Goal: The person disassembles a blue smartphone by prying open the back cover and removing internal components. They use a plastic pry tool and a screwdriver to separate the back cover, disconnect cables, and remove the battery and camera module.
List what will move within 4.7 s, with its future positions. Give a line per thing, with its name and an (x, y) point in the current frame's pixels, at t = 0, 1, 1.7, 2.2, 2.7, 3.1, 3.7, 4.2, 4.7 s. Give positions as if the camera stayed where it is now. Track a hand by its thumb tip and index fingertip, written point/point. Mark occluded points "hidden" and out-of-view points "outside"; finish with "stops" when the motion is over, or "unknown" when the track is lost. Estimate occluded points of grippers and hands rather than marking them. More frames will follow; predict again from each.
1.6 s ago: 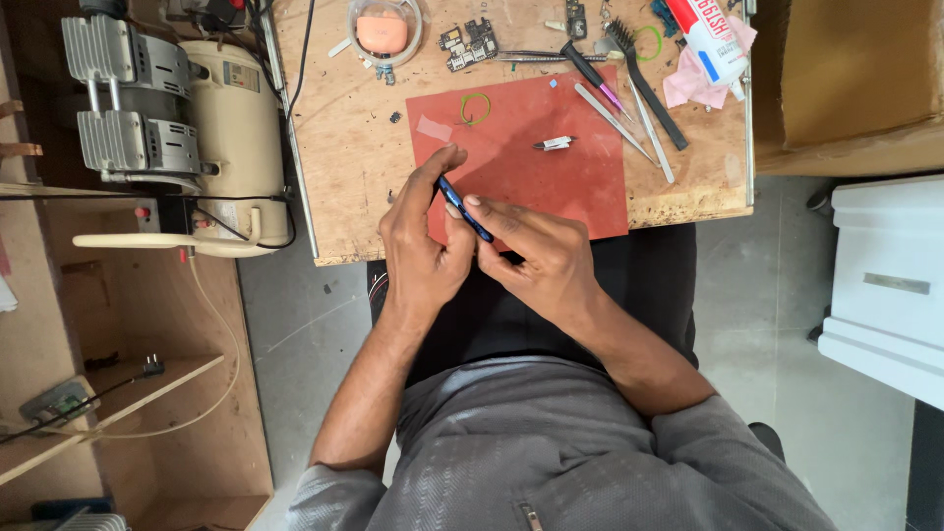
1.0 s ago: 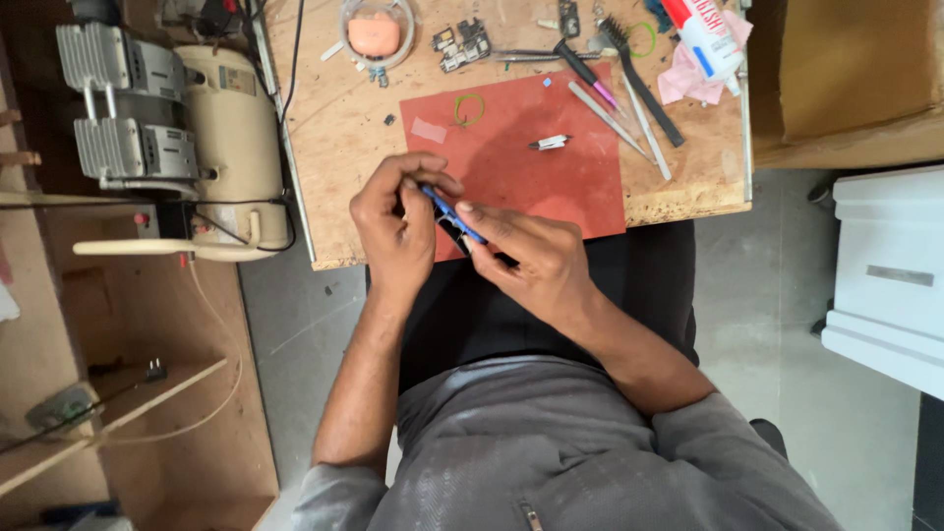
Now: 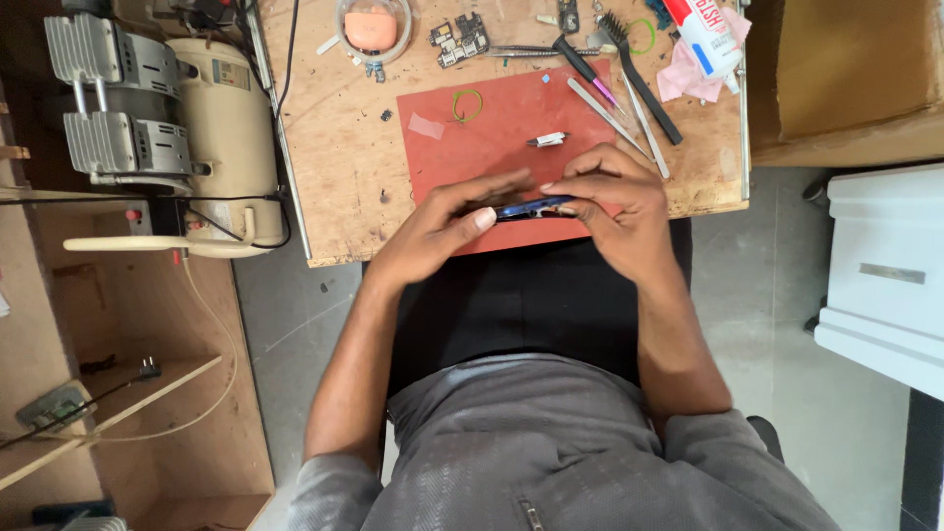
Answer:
blue smartphone: (531, 207) (515, 170) (520, 172) (488, 160) (474, 164) (477, 171) (471, 164) (476, 137) (482, 155)
black phone back cover: (534, 215) (514, 199) (518, 214) (495, 193) (497, 213) (504, 223) (480, 180) (483, 159) (493, 178)
small white-wrapped pry blade: (547, 140) (547, 140) (547, 140) (547, 140) (547, 140) (547, 140) (540, 158) (554, 145) (539, 177)
left hand: (492, 216)/(519, 181) (470, 188)/(526, 173) (472, 186)/(527, 185) (485, 188)/(503, 136) (494, 185)/(475, 133) (503, 199)/(478, 143) (463, 210)/(479, 146) (441, 160)/(462, 113) (477, 170)/(474, 157)
right hand: (563, 204)/(554, 183) (540, 190)/(551, 194) (547, 202)/(564, 214) (546, 175)/(566, 140) (490, 217)/(496, 169) (505, 218)/(501, 184) (543, 155)/(546, 141) (557, 139)/(560, 131) (536, 163)/(539, 161)

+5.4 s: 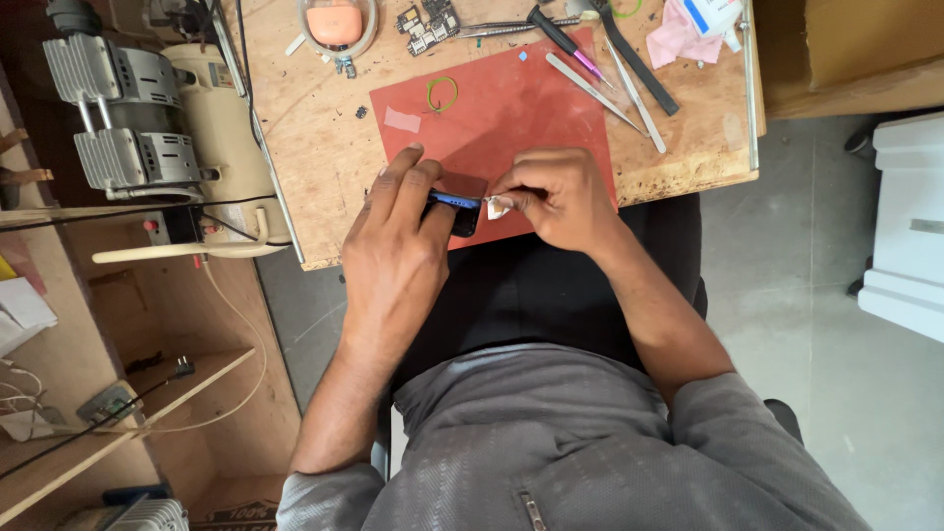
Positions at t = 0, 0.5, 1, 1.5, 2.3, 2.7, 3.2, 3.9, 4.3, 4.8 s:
small white-wrapped pry blade: (499, 205) (495, 203) (494, 198) (493, 206) (492, 198) (496, 202) (493, 206) (494, 196) (497, 194) (489, 188)

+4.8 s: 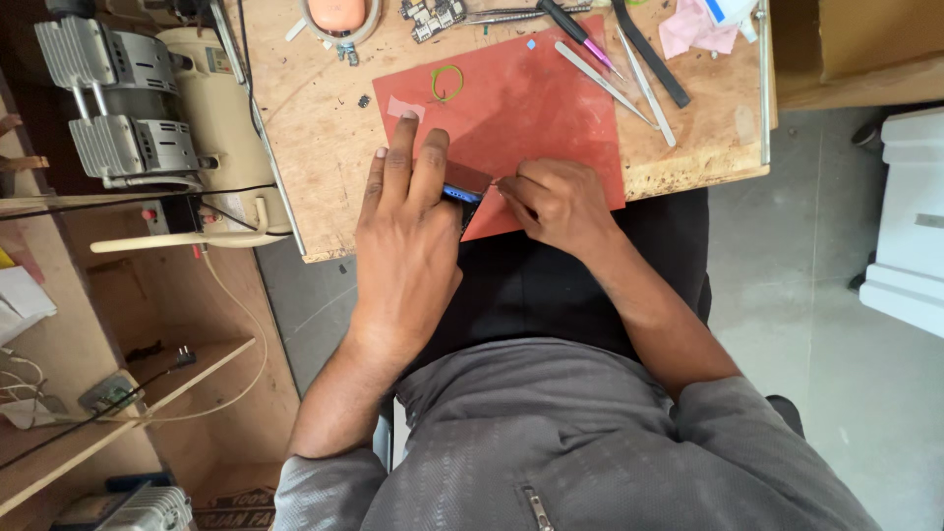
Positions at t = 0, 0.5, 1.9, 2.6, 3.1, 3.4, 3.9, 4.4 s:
blue smartphone: (459, 196) (447, 200) (473, 133) (475, 137) (472, 135) (470, 138) (467, 147) (468, 146)
black phone back cover: (468, 217) (455, 227) (493, 159) (495, 164) (475, 172) (472, 174) (458, 182) (454, 182)
small white-wrapped pry blade: (499, 181) (502, 195) (568, 148) (577, 153) (568, 172) (562, 181) (553, 196) (544, 200)
left hand: (437, 229)/(447, 209) (424, 240)/(436, 220) (488, 157)/(488, 143) (480, 157)/(487, 148) (482, 157)/(477, 168) (483, 162)/(473, 176) (480, 182)/(477, 190) (490, 187)/(480, 201)
right hand: (505, 190)/(511, 189) (506, 186)/(504, 188) (565, 139)/(568, 137) (570, 143)/(573, 145) (572, 170)/(571, 167) (565, 185)/(562, 180) (554, 189)/(553, 187) (554, 202)/(555, 199)

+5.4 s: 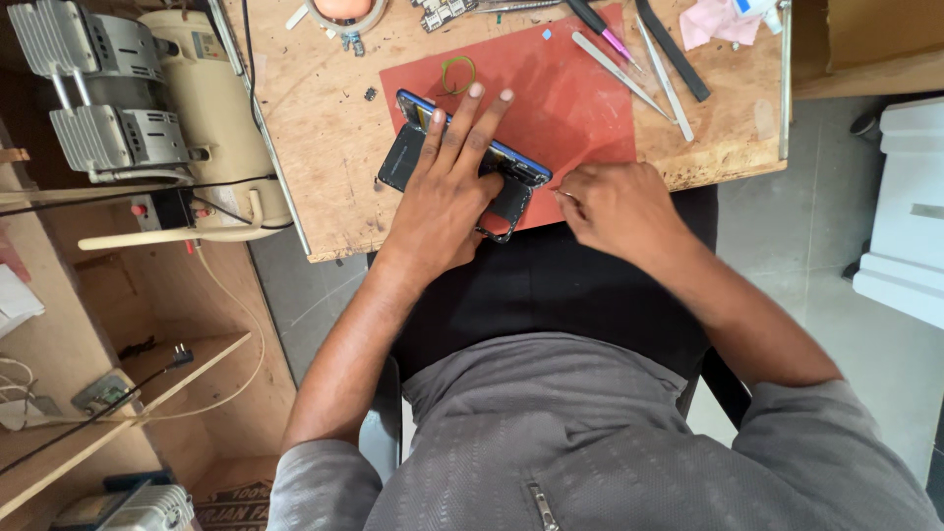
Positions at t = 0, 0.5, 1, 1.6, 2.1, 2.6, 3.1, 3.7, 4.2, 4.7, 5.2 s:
blue smartphone: (474, 139) (476, 170) (488, 117) (454, 170) (286, 254) (363, 217) (525, 159) stops
black phone back cover: (454, 181) (473, 210) (534, 149) (555, 158) (401, 139) (309, 139) stops
small white-wrapped pry blade: (561, 192) (589, 142) hidden hidden hidden (535, 154) (606, 121) (556, 76) (534, 78) stops
black and pink screwdriver: (602, 28) (602, 28) (602, 28) (602, 28) (602, 28) (602, 28) (602, 28) (602, 28) (602, 28) (602, 28) (629, 52)
left hand: (470, 222)/(483, 207) (459, 164)/(496, 119) (494, 138)/(477, 132) (472, 174)/(465, 162) (283, 244)/(277, 241) (366, 216)/(357, 204) (499, 200)/(452, 121) (488, 222)/(457, 143) (483, 219)/(451, 128) stops
right hand: (562, 200)/(569, 195) (605, 136)/(592, 117) (513, 185)/(523, 137) (555, 161)/(560, 145) (397, 140)/(393, 118) (520, 173)/(509, 132) (582, 141)/(583, 106) (547, 79)/(532, 54) (679, 56)/(687, 27) (618, 51)/(623, 13) (618, 82)/outside

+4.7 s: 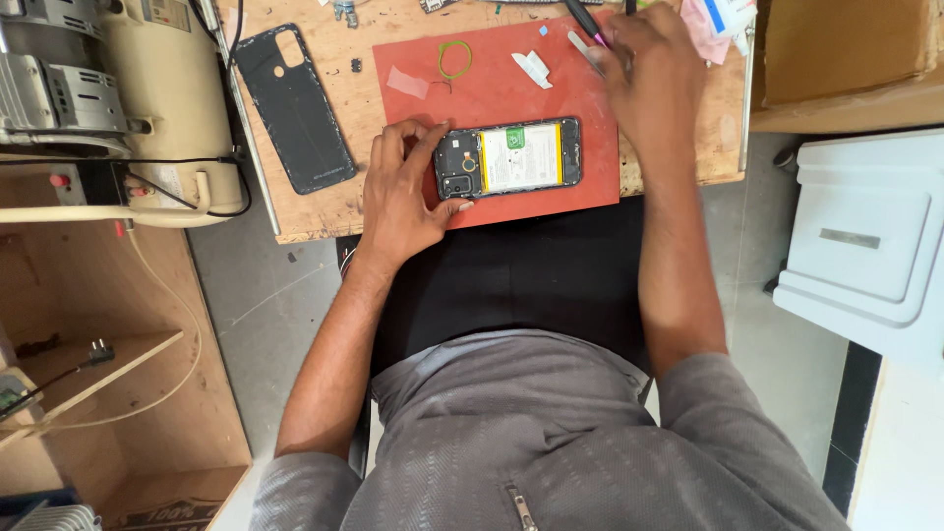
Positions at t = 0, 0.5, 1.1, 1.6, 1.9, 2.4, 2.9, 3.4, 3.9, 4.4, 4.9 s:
blue smartphone: (509, 158) (509, 160) (511, 162) (512, 165) (515, 180) (503, 144) (504, 132) (503, 138) (508, 133) (521, 130) (510, 158)
black and pink screwdriver: (587, 22) (621, 61) (631, 91) (613, 111) (603, 133) (555, 134) (554, 125) (554, 128) (560, 124) (571, 126) (511, 214)
small SIM card tray: hidden hidden hidden hidden hidden hidden hidden hidden (453, 107) (336, 117) (325, 124)
left hand: (471, 211)/(446, 123) (471, 214)/(449, 122) (471, 214)/(456, 131) (472, 213)/(453, 133) (443, 173)/(456, 153) (447, 123)/(436, 98) (446, 117)/(449, 104) (453, 116)/(443, 120) (454, 103)/(454, 102) (335, 120)/(331, 113) (324, 135)/(315, 122)
right hand: (605, 59)/(615, 23) (606, 89)/(694, 17) (608, 99)/(682, 56) (600, 117)/(636, 86) (566, 143)/(567, 131) (514, 152)/(536, 149) (540, 126)/(544, 145) (535, 135)/(537, 143) (534, 127)/(545, 144) (545, 124)/(558, 138) (524, 199)/(513, 183)

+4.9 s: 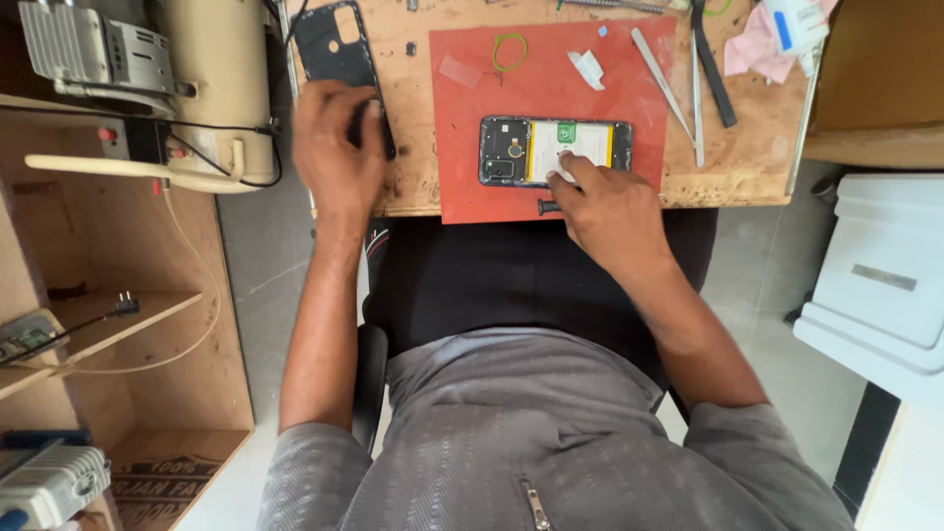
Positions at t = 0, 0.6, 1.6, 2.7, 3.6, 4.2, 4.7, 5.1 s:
black and pink screwdriver: (552, 207) (619, 86) (546, 103) (539, 94) (546, 103) (544, 99) (548, 131) (541, 138)
left hand: (373, 109)/(366, 95) (508, 204)/(496, 110) (510, 199)/(494, 117) (508, 174)/(501, 117) (514, 140)/(512, 125) (518, 138)/(512, 122) (514, 128)/(512, 112) (488, 117)/(491, 109)
right hand: (564, 195)/(555, 177) (600, 81)/(656, 36) (522, 112)/(542, 86) (530, 114)/(540, 75) (519, 105)/(546, 70) (535, 105)/(549, 73) (545, 135)/(560, 100) (524, 149)/(548, 124)

